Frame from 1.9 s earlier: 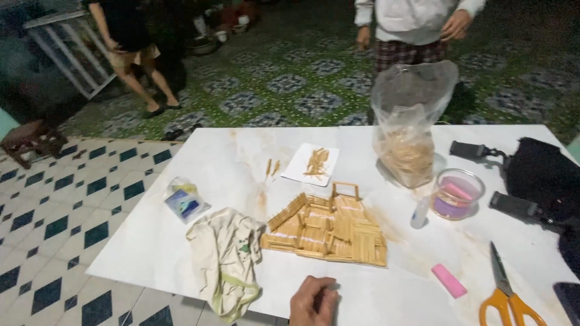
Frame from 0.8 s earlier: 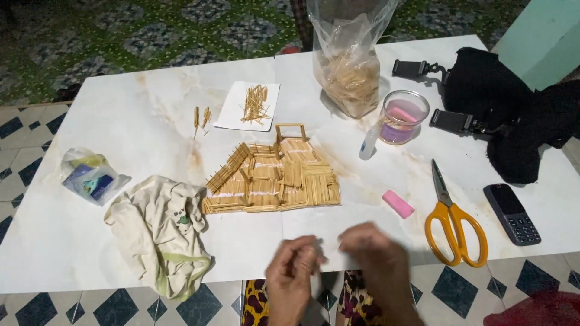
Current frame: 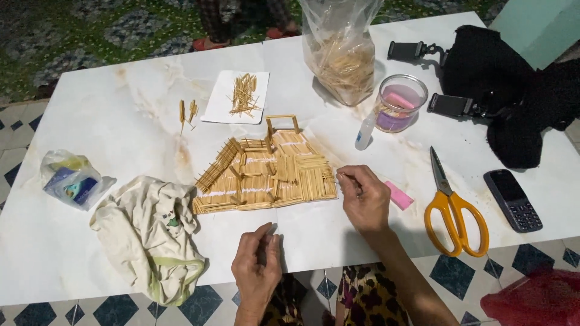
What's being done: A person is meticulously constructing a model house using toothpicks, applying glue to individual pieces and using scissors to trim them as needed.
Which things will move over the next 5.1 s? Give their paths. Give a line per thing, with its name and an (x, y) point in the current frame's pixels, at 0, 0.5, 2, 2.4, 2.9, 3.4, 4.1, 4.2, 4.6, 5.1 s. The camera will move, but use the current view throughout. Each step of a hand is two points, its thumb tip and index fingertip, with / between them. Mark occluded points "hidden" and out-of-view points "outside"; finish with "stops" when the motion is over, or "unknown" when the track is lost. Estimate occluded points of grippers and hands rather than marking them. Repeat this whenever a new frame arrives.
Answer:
thin wooden toothpick: (333, 175) (331, 175) (334, 163) (305, 245) (306, 264) (349, 173) (334, 159) stops
left hand: (277, 240)/(270, 227) (278, 239)/(272, 225) (280, 240)/(273, 228) (294, 263)/(295, 246) (294, 266)/(298, 263) (312, 246)/(308, 228) (333, 231)/(330, 216) stops
right hand: (342, 179)/(339, 173) (337, 181)/(334, 176) (339, 165)/(339, 162) (309, 248)/(310, 244) (318, 278)/(316, 277) (359, 179)/(353, 174) (347, 163)/(339, 158) stops

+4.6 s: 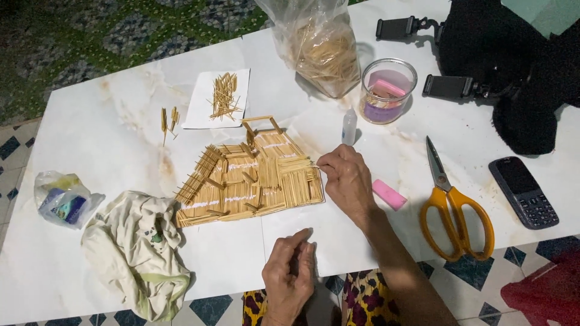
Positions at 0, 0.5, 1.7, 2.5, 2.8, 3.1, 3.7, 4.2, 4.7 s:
thin wooden toothpick: (314, 166) (314, 166) (315, 165) (323, 174) (323, 205) (312, 207) (302, 212) stops
left hand: (311, 250)/(308, 233) (311, 248)/(309, 232) (310, 249)/(309, 232) (320, 240)/(317, 225) (320, 242)/(321, 230) (320, 243)/(321, 231) (325, 256)/(326, 244) stops
right hand: (329, 168)/(320, 166) (328, 169)/(320, 168) (328, 168)/(321, 167) (329, 176)/(325, 175) (342, 198)/(331, 198) (338, 203)/(321, 203) (323, 216)/(311, 214) stops

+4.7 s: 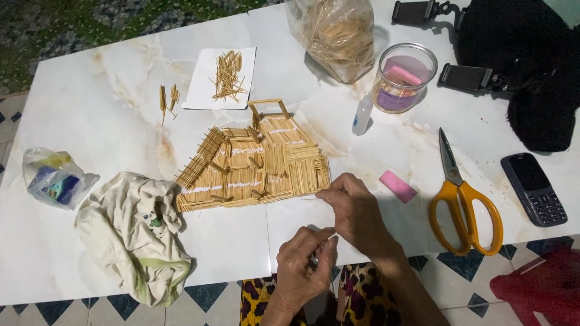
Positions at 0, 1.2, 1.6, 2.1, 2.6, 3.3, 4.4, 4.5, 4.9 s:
thin wooden toothpick: (310, 196) (323, 155) (323, 157) (324, 157) (325, 155) (325, 156) (327, 155) (332, 160) (342, 182)
right hand: (331, 202)/(318, 197) (341, 159)/(329, 154) (341, 162)/(329, 157) (340, 161)/(330, 157) (343, 161)/(332, 155) (342, 160)/(333, 155) (345, 163)/(334, 155) (348, 163)/(339, 157) (366, 188)/(351, 181)

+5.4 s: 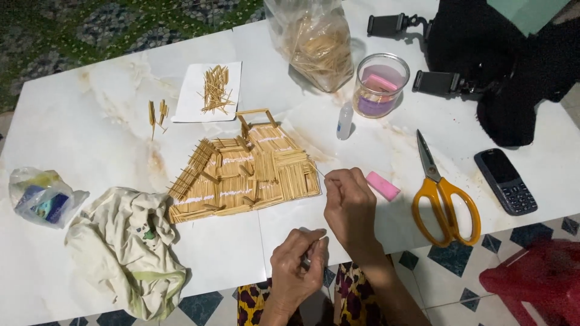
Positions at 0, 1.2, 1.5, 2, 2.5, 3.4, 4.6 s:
thin wooden toothpick: (320, 172) (327, 179) (337, 175) (339, 176) (337, 178) (339, 180) (343, 180)
left hand: (323, 245)/(324, 235) (283, 320)/(290, 311) (310, 288)/(316, 275) (304, 236)/(300, 219) (306, 236)/(302, 220) (306, 208)/(323, 177) (307, 214)/(327, 182)
right hand: (332, 184)/(328, 181) (342, 182)/(335, 178) (351, 172)/(344, 170) (361, 175)/(351, 173) (358, 175)/(348, 174) (359, 177)/(348, 176) (362, 179)/(352, 180)

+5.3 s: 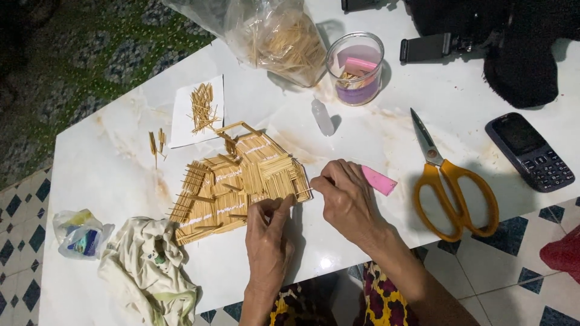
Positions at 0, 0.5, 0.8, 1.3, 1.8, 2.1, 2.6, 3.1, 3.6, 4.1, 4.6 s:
thin wooden toothpick: (305, 190) (300, 188) (299, 191) (299, 190) (301, 193) (300, 192) (303, 185) (305, 183) (282, 159) (282, 160) (285, 164)
left hand: (283, 224)/(292, 196) (297, 245)/(297, 218) (294, 246)/(295, 218) (292, 239)/(293, 212) (289, 231)/(288, 209) (291, 216)/(288, 201) (292, 210)/(285, 209) (290, 209)/(283, 209) (288, 236)/(285, 226) (284, 235)/(281, 224) (283, 236)/(281, 224)
right hand: (327, 186)/(316, 187) (327, 184)/(314, 186) (323, 185)/(312, 186) (327, 187)/(312, 187) (327, 187)/(314, 188) (327, 187)/(314, 188) (327, 183)/(315, 182) (326, 182)/(317, 177) (295, 155)/(286, 155) (299, 159)/(289, 159) (297, 158)/(292, 161)

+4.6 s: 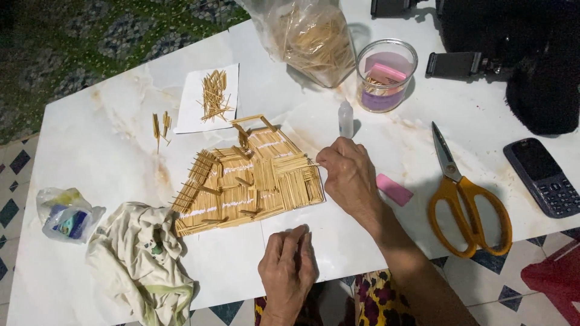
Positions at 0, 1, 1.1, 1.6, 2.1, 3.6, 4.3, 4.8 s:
left hand: (306, 240)/(305, 227) (305, 241)/(305, 227) (305, 241)/(304, 227) (307, 241)/(305, 227) (306, 241)/(305, 226) (314, 226)/(314, 210) (314, 220)/(314, 209) (303, 245)/(302, 231)
right hand: (325, 161)/(320, 162) (328, 163)/(322, 166) (327, 162)/(322, 167) (330, 166)/(322, 167) (328, 164)/(322, 167) (332, 161)/(325, 161) (334, 161)/(326, 162) (337, 177)/(328, 174)

